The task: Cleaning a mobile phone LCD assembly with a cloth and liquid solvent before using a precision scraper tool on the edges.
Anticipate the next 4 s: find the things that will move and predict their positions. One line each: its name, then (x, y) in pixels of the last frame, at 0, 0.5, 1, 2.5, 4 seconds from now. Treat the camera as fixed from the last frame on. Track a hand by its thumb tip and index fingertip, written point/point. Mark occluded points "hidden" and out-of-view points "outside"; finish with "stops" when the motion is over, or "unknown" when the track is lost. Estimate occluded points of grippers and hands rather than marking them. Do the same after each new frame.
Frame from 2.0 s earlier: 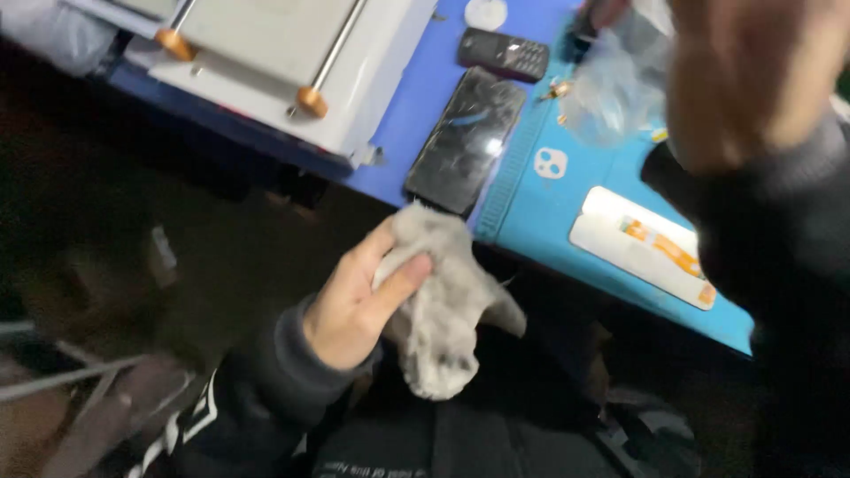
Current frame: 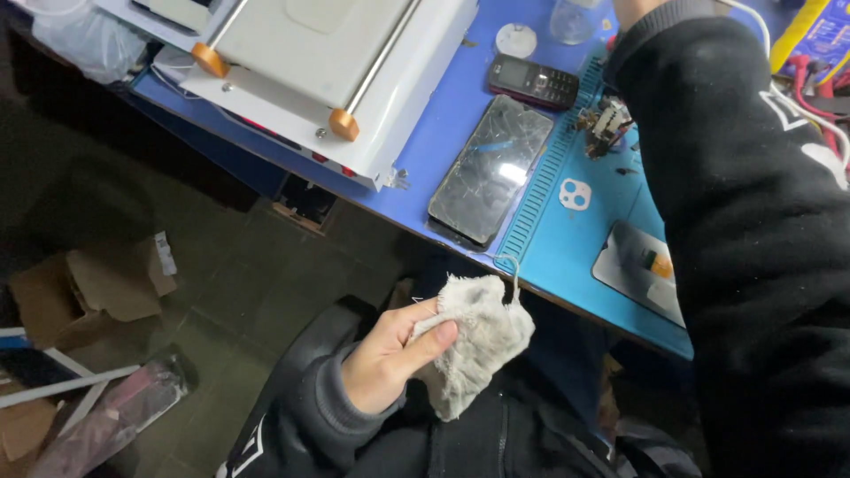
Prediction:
grey-white cleaning cloth: (471, 340) (577, 375) (754, 397) outside (807, 363)
left hand: (452, 328)/(486, 314) (560, 343)/(594, 325) (752, 343)/(765, 325) (799, 433)/(805, 409) (763, 358)/(785, 338)

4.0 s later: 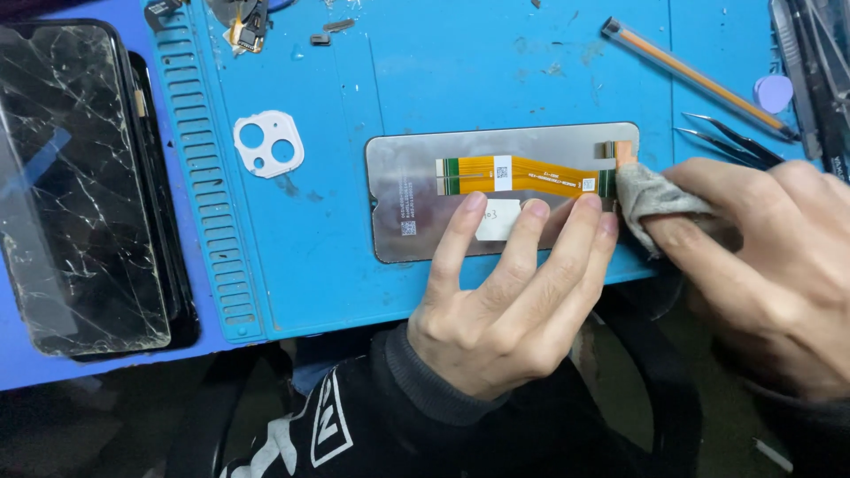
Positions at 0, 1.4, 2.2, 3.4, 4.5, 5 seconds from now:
grey-white cleaning cloth: (656, 202) (666, 158) (671, 168) (648, 166) (658, 206) (662, 204)
left hand: (576, 270)/(603, 215) (577, 271)/(611, 223) (575, 278)/(608, 231) (601, 290)/(628, 263) (602, 297)/(633, 251) (597, 300)/(631, 241)
right hand: (705, 264)/(645, 211) (697, 238)/(654, 188) (702, 201)/(659, 173) (694, 223)/(668, 178) (695, 247)/(674, 207) (686, 249)/(664, 209)

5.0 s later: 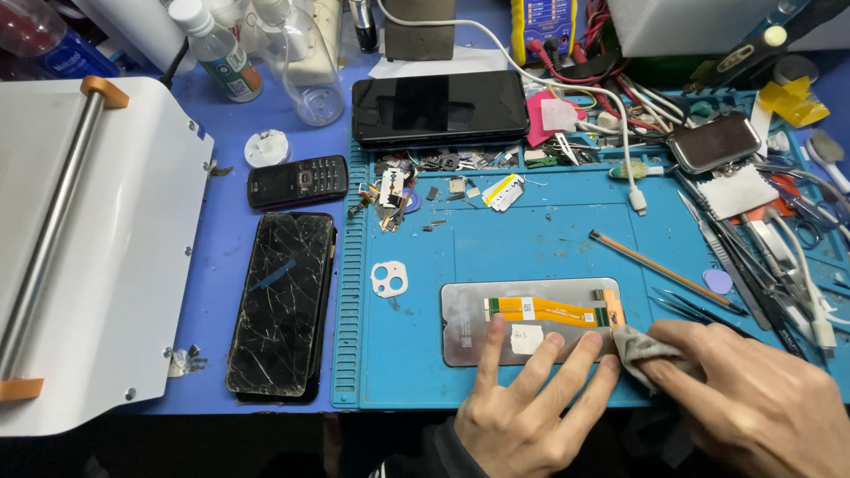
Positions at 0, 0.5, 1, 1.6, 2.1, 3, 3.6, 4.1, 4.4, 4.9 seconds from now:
grey-white cleaning cloth: (643, 353) (643, 354) (647, 356) (645, 352) (647, 365) (652, 361) (641, 368) (642, 367) (640, 374) (632, 366)
left hand: (591, 400)/(605, 360) (593, 402)/(607, 362) (595, 403)/(610, 361) (598, 403)/(609, 363) (597, 400)/(610, 369) (599, 414)/(612, 374) (579, 404)/(593, 370) (576, 410)/(588, 376) (577, 412)/(588, 378) (578, 412)/(586, 386)
right hand: (671, 389)/(644, 356) (679, 388)/(653, 354) (683, 391)/(654, 357) (690, 391)/(658, 359) (679, 392)/(654, 364) (674, 386)/(649, 352) (663, 403)/(639, 370) (690, 414)/(650, 377) (676, 402)/(636, 370) (666, 401)/(629, 369)

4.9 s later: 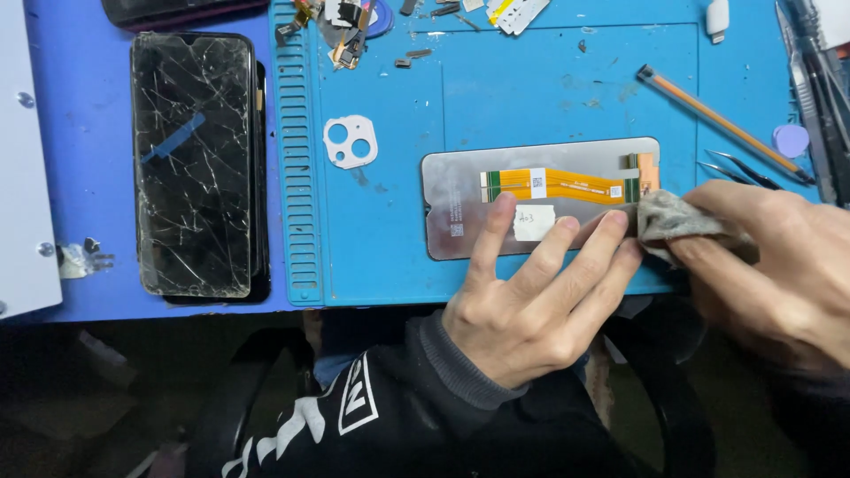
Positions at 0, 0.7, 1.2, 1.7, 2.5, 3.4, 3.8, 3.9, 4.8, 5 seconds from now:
grey-white cleaning cloth: (673, 220) (673, 250) (675, 253) (672, 248) (683, 250) (625, 218) (653, 217) (639, 216) (643, 211) (641, 207)
right hand: (703, 262)/(671, 225) (701, 290)/(669, 257) (714, 290)/(686, 255) (706, 292)/(678, 255) (702, 294)/(681, 262) (673, 259)/(630, 218) (675, 244)/(633, 213) (677, 253)/(634, 216) (692, 242)/(650, 207) (673, 233)/(634, 197)

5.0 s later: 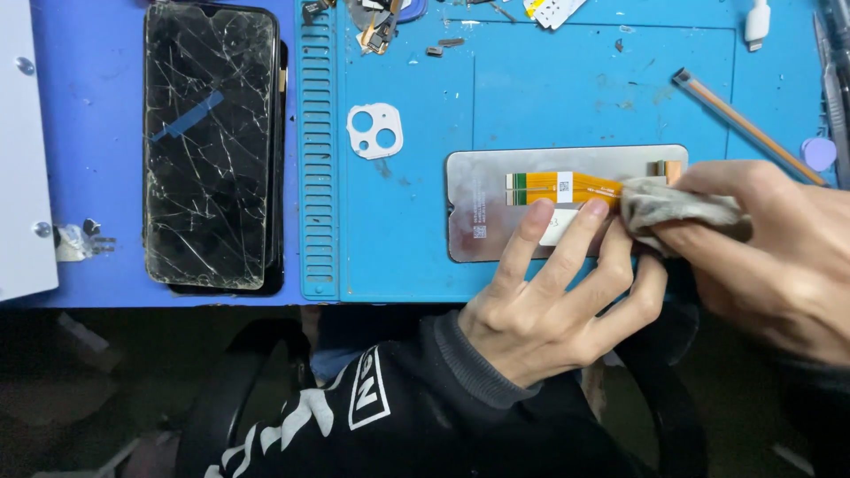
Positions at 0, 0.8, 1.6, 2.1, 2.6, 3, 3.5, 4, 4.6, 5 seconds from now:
grey-white cleaning cloth: (667, 211) (598, 193) (781, 184) (601, 284) (514, 250) (510, 242) (492, 241) (493, 245) (508, 231) (497, 229)
left hand: (619, 276)/(644, 251) (617, 282)/(629, 267) (605, 326)/(624, 297) (452, 304)/(453, 265) (438, 289)/(461, 259) (433, 286)/(449, 257) (411, 297)/(440, 267) stops
right hand: (696, 239)/(663, 201) (649, 255)/(592, 199) (738, 241)/(747, 181) (631, 341)/(610, 300) (546, 295)/(514, 267) (545, 273)/(519, 248) (536, 266)/(505, 244) (527, 262)/(504, 241) (551, 281)/(524, 258) (542, 267)/(518, 243)

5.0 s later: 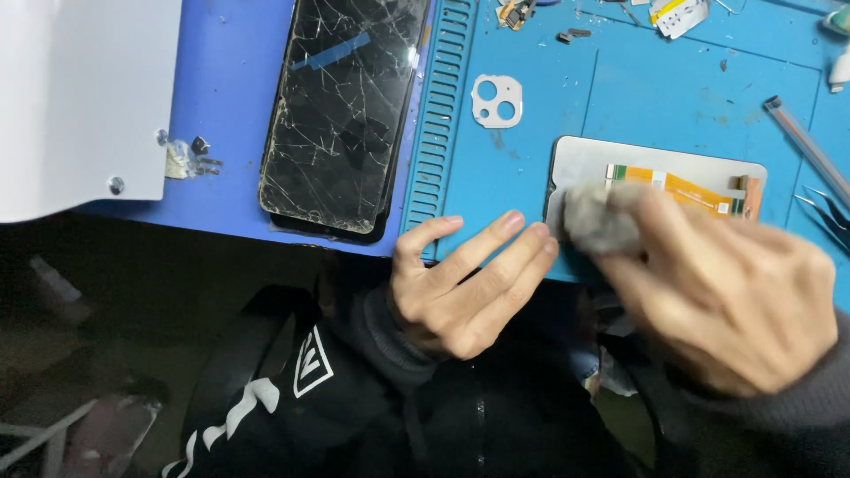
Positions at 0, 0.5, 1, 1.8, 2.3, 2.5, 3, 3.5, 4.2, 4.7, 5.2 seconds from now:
grey-white cleaning cloth: (598, 219) (598, 199) (593, 208) (598, 186) (595, 186) (590, 225) (594, 235) (598, 231) (592, 197) (605, 251) (624, 211)
right hand: (639, 260)/(617, 235) (633, 264)/(607, 236) (622, 246)/(597, 217) (620, 249)/(603, 227) (621, 254)/(594, 222) (619, 268)/(596, 236) (628, 274)/(599, 235) (628, 283)/(604, 257) (630, 235)/(609, 203) (646, 281)/(612, 247) (639, 277)/(611, 244)

